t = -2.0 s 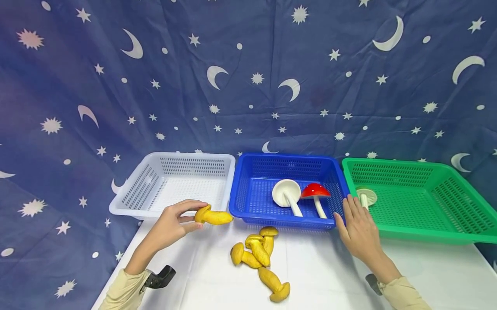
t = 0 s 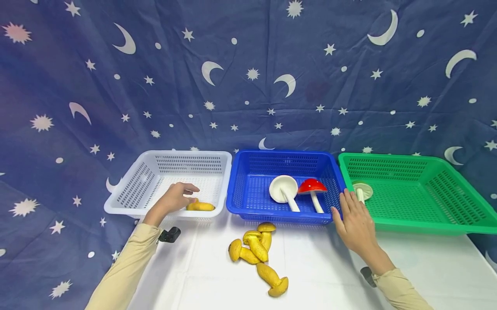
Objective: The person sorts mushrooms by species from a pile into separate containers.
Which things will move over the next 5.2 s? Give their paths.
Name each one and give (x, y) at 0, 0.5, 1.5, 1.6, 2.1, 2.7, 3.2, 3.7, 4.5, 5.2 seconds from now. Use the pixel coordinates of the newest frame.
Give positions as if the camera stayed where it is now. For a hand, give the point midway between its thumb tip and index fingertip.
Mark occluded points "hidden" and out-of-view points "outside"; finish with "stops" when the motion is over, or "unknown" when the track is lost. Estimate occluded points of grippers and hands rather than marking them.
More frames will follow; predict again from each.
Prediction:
yellow mushroom: (243, 252) (243, 252) (243, 252) (243, 252) (243, 252) (244, 252) (238, 249) (231, 238) (218, 211) (211, 194)
left hand: (197, 195) (206, 199) (222, 223) (224, 226) (234, 241) (241, 251) (234, 246) (227, 236) (213, 211) (206, 194)

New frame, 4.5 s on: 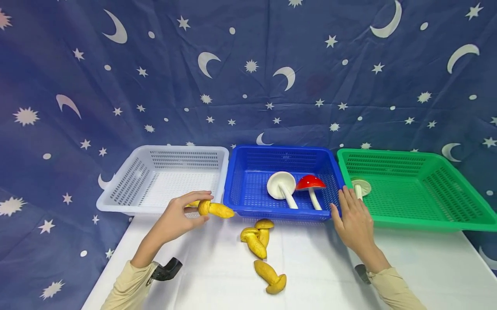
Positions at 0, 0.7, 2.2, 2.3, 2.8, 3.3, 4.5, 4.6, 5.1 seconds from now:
yellow mushroom: (216, 209) (208, 192) (201, 188) (201, 188) (202, 187) (203, 189) (197, 192) stops
left hand: (211, 209) (203, 191) (197, 186) (197, 186) (199, 186) (199, 184) (225, 200) (229, 204) (240, 216)

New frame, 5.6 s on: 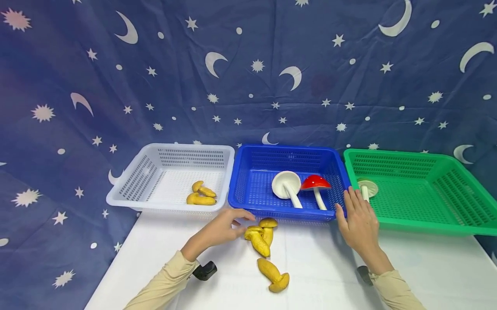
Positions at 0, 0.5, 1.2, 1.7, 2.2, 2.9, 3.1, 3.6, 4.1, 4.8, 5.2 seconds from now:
yellow mushroom: (258, 241) (258, 241) (251, 236) (243, 226) (230, 214) (206, 194) (196, 188) (176, 186) (171, 190) (167, 197) (167, 197)
left hand: (250, 226) (252, 235) (244, 231) (235, 221) (223, 208) (198, 191) (188, 187) (168, 186) (163, 188) (177, 187) (192, 189)

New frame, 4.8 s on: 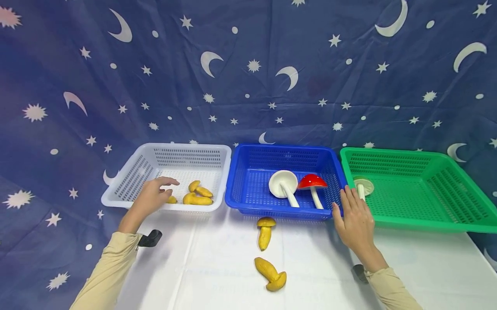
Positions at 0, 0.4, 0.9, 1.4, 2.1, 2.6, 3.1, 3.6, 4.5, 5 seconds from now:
yellow mushroom: (270, 274) (270, 274) (270, 274) (270, 274) (270, 274) (270, 274) (273, 274) (262, 255) (232, 219) (217, 200)
left hand: (174, 187) (188, 189) (206, 203) (228, 221) (254, 248) (266, 266) (271, 271) (262, 255) (231, 220) (215, 203)

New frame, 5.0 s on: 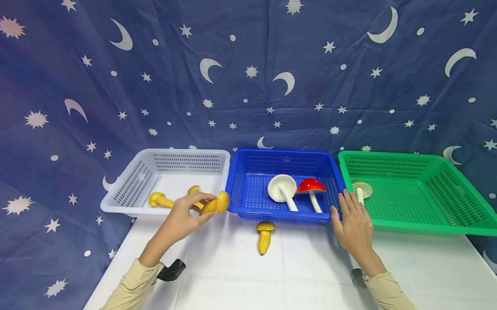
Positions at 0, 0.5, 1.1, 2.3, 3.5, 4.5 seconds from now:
yellow mushroom: (216, 204) (196, 190) (185, 181) (177, 195) stops
left hand: (215, 207) (195, 192) (184, 185) (179, 190) (212, 205) (249, 232)

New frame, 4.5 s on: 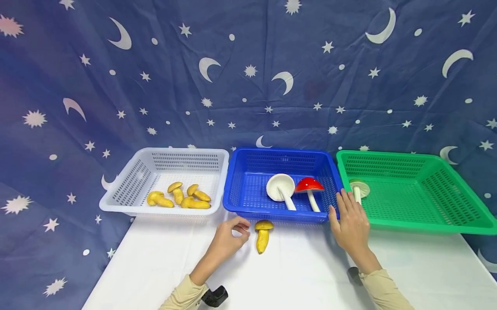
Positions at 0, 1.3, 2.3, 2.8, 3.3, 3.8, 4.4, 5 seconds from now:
yellow mushroom: (263, 236) (255, 232) (225, 198) (214, 184) (210, 176) (212, 172) (211, 169) (213, 178)
left hand: (248, 231) (253, 233) (223, 203) (212, 188) (208, 178) (210, 174) (209, 172) (210, 178)

